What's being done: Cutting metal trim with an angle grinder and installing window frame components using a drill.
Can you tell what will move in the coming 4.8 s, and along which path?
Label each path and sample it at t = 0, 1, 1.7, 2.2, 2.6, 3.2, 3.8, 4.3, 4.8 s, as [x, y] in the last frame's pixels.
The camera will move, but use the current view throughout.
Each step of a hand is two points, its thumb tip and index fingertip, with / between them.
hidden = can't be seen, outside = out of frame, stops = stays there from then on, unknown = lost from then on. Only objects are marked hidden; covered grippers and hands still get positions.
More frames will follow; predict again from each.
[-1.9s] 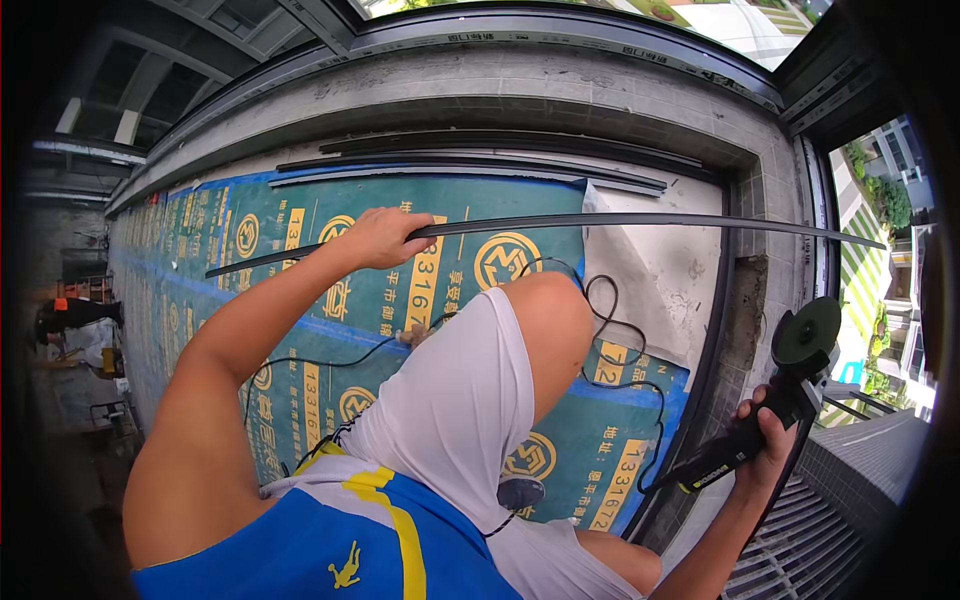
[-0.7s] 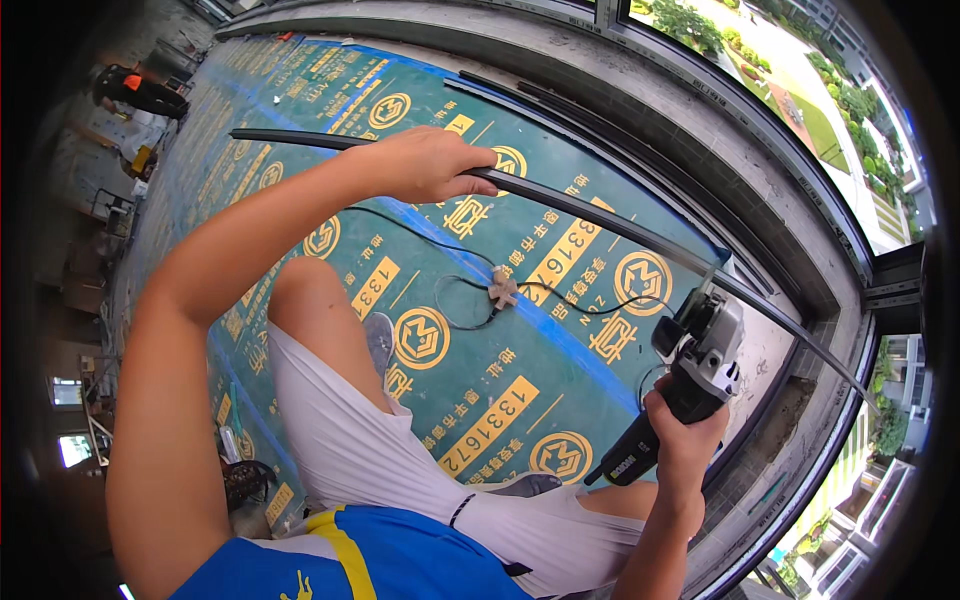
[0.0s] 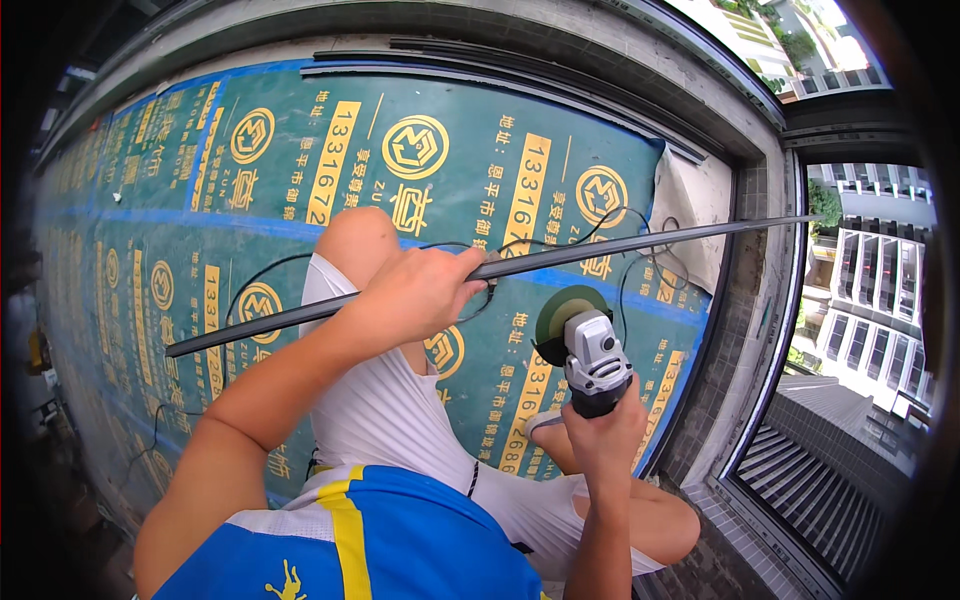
angle grinder: [591, 360] [559, 341] [557, 343] [556, 343] [557, 343] [576, 379] [565, 376] [570, 375] [580, 372]
long dark metal trim strip: [525, 264] [510, 269] stops
left hand: [478, 285]/[469, 272] [463, 311]/[451, 280] [448, 298]/[446, 283] [448, 296]/[447, 285] [446, 297]/[448, 287] [449, 301]/[469, 263] stops
right hand: [572, 400]/[608, 379] [540, 381]/[577, 356] [546, 381]/[578, 358] [542, 385]/[578, 357] [543, 384]/[579, 357] [559, 413]/[561, 374] [550, 404]/[548, 369] [554, 404]/[554, 368] [566, 400]/[566, 361]

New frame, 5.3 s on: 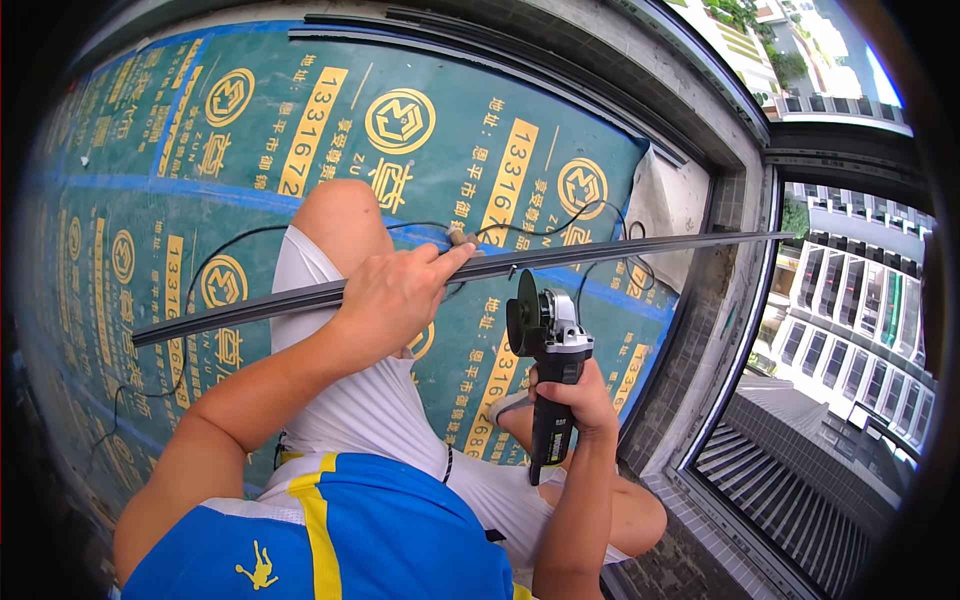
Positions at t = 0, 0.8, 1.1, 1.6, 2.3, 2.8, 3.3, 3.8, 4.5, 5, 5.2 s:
angle grinder: [557, 364] [552, 365] [550, 366] [554, 368] [546, 365] [548, 363] [578, 371] [614, 362] [580, 358] [537, 335] [534, 333]
long dark metal trim strip: [507, 262] [504, 262] [504, 262] [501, 263] [504, 261] [501, 259] [540, 244] [502, 213] [535, 212] [562, 234] [565, 238]
right hand: [542, 392]/[541, 356] [536, 391]/[538, 360] [533, 392]/[536, 360] [536, 394]/[538, 364] [529, 391]/[529, 357] [531, 388]/[531, 355] [562, 402]/[562, 361] [600, 397]/[603, 350] [544, 382]/[570, 355] [520, 381]/[553, 355] [517, 380]/[554, 355]

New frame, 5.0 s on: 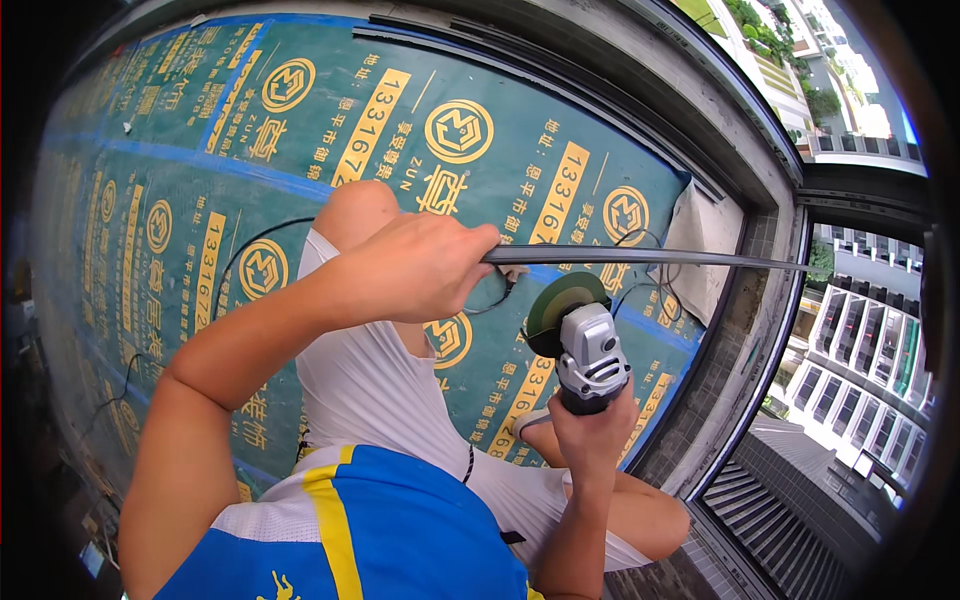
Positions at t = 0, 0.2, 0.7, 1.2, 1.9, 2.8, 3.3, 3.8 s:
angle grinder: [585, 349] [582, 347] [573, 348] [576, 348] [571, 350] [570, 352] [571, 352] [582, 381]
left hand: [482, 272]/[476, 255] [484, 278]/[476, 263] [485, 284]/[477, 270] [477, 285]/[478, 268] [468, 290]/[476, 272] [460, 296]/[485, 265] [469, 293]/[475, 275] [458, 268]/[496, 233]
right hand: [564, 392]/[597, 370] [561, 390]/[599, 370] [555, 391]/[594, 370] [557, 391]/[596, 368] [551, 394]/[596, 364] [553, 393]/[592, 372] [552, 395]/[592, 368] [554, 412]/[565, 377]

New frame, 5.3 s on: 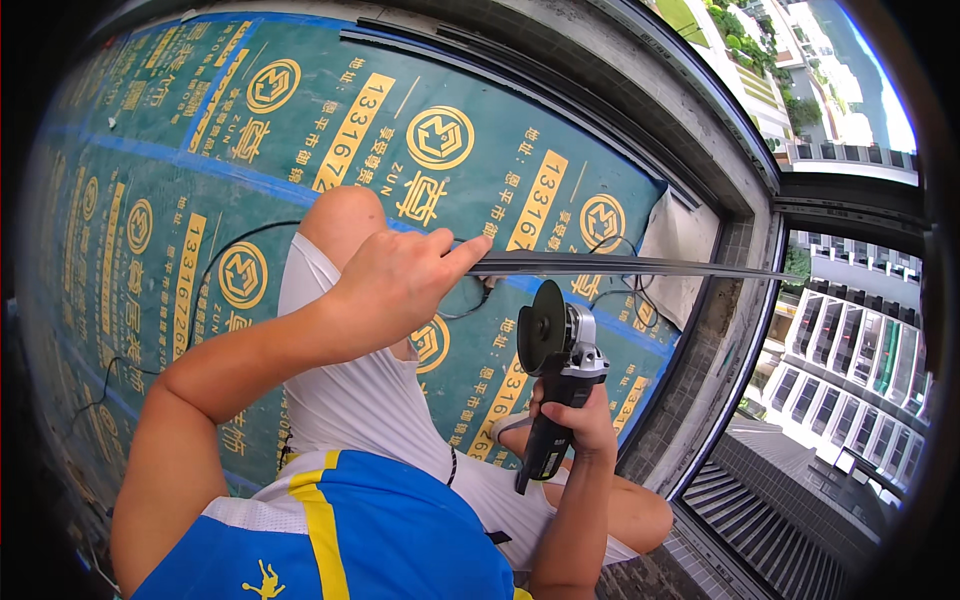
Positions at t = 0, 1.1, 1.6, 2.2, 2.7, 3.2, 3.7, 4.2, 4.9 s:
angle grinder: [566, 381] [556, 374] [565, 376] [566, 273] [528, 257] stops
long dark metal trim strip: hidden [601, 262] [608, 245] [661, 210] [710, 253] [801, 294] hidden hidden hidden
right hand: [544, 413]/[547, 370] [535, 403]/[539, 365] [545, 406]/[547, 366] [543, 264]/[564, 268] [655, 259]/[641, 259] [767, 268]/[757, 264] [871, 388]/[870, 382] [788, 587]/[792, 580] outside

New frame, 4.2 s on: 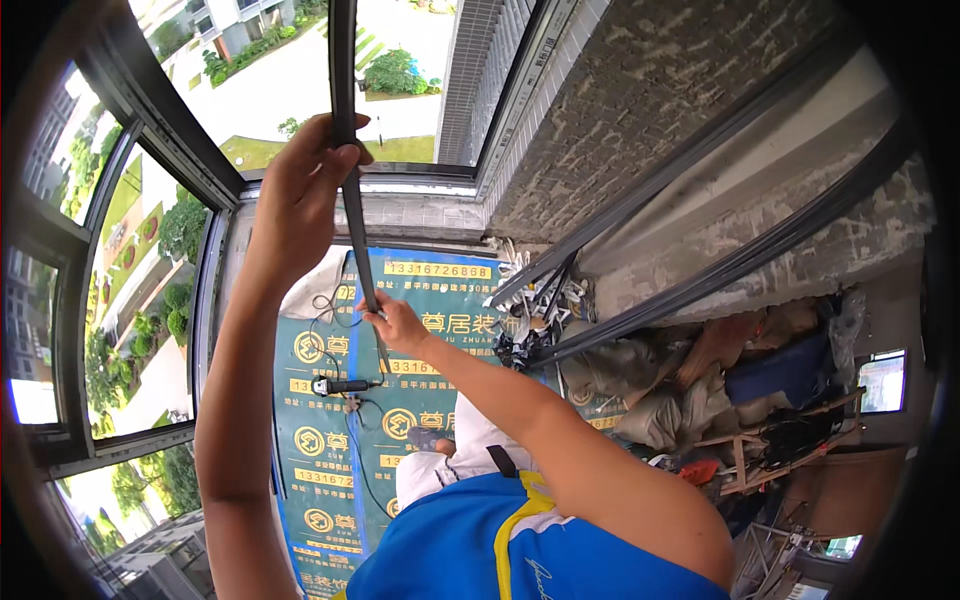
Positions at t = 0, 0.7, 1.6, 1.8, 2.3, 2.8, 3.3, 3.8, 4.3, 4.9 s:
long dark metal trim strip: [353, 202] [694, 179] [792, 182] [785, 179] [795, 175] [813, 179] stops
bundle of dark metal trim strips: [720, 274] [720, 274] [797, 226] [798, 228] [825, 239] [824, 234] [839, 250] [775, 308] [820, 375] [853, 346]
left hand: [354, 145]/[365, 128] [673, 190]/[675, 185] [726, 225]/[722, 218] [723, 223]/[720, 216] [725, 225]/[719, 218] [785, 247]/[786, 219] [824, 284]/[816, 247] [839, 303]/[838, 299] [860, 373]/[864, 359] [827, 390]/[832, 376]
right hand: [368, 315]/[367, 305] [649, 361]/[655, 358] [750, 267]/[751, 282] [748, 249]/[760, 266] [760, 258]/[766, 266] [768, 250]/[781, 270] [778, 271]/[782, 280] [756, 298]/[763, 299] [788, 361]/[796, 364] [780, 376]/[793, 378]

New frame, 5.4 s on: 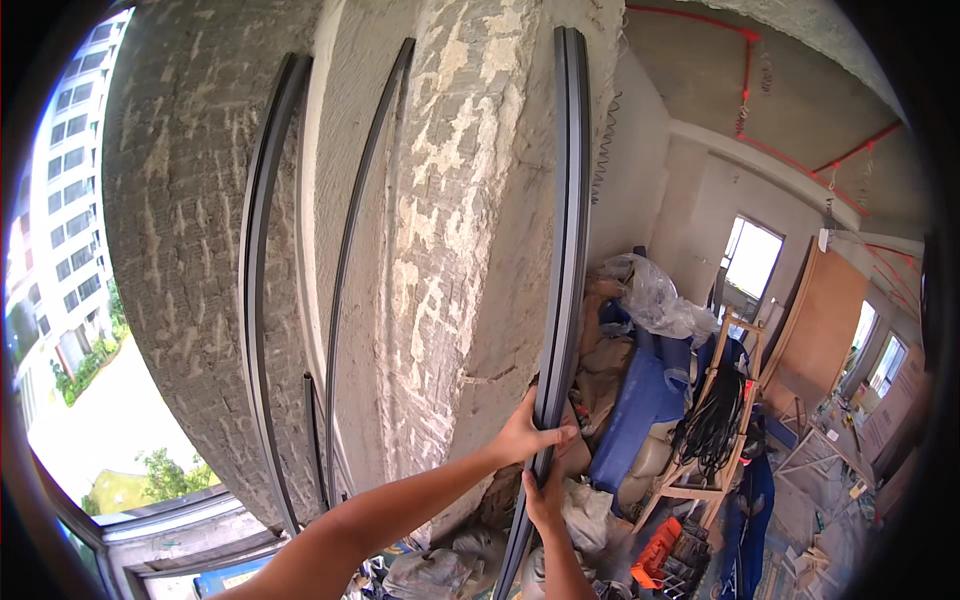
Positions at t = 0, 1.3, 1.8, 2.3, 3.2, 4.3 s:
bundle of dark metal trim strips: [559, 337] [563, 357] [521, 487] stops
long dark metal trim strip: hidden [681, 449] [651, 514] [491, 515] [306, 512] [619, 530]
left hand: [570, 427]/[552, 389] [572, 409]/[575, 372] [513, 459]/[496, 413] outside outside outside
right hand: [524, 472]/[544, 452] [604, 523]/[600, 505] [619, 541]/[602, 523] [515, 503]/[486, 494] [296, 486]/[306, 473] [667, 481]/[646, 483]

